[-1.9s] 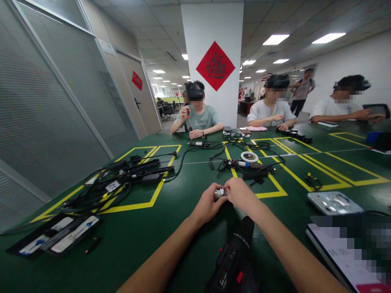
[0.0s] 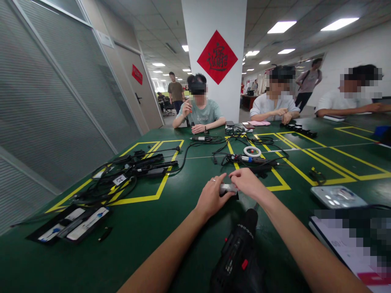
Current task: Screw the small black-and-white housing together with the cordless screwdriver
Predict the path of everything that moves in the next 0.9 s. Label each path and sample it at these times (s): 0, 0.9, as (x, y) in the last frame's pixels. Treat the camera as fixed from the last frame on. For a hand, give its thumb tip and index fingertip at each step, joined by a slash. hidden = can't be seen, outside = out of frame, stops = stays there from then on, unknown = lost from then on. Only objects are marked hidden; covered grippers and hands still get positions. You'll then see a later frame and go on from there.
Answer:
small black-and-white housing: (229, 190) (220, 195)
left hand: (234, 194)/(228, 174) (227, 204)/(221, 190)
right hand: (228, 177)/(230, 180) (227, 188)/(226, 187)

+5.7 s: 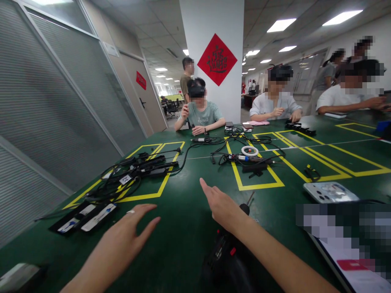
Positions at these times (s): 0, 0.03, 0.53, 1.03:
left hand: (169, 217)/(169, 202) (169, 217)/(169, 202) (208, 198)/(210, 193) (204, 207)/(204, 201)
right hand: (218, 206)/(201, 181) (218, 206)/(201, 180) (213, 201)/(205, 177) (208, 198)/(202, 198)

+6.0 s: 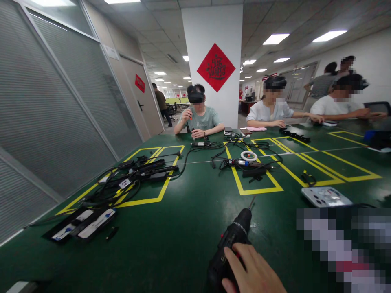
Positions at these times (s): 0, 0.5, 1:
small black-and-white housing: (22, 288) (154, 225) (208, 199)
black cordless screwdriver: (230, 247) (235, 238) (240, 231)

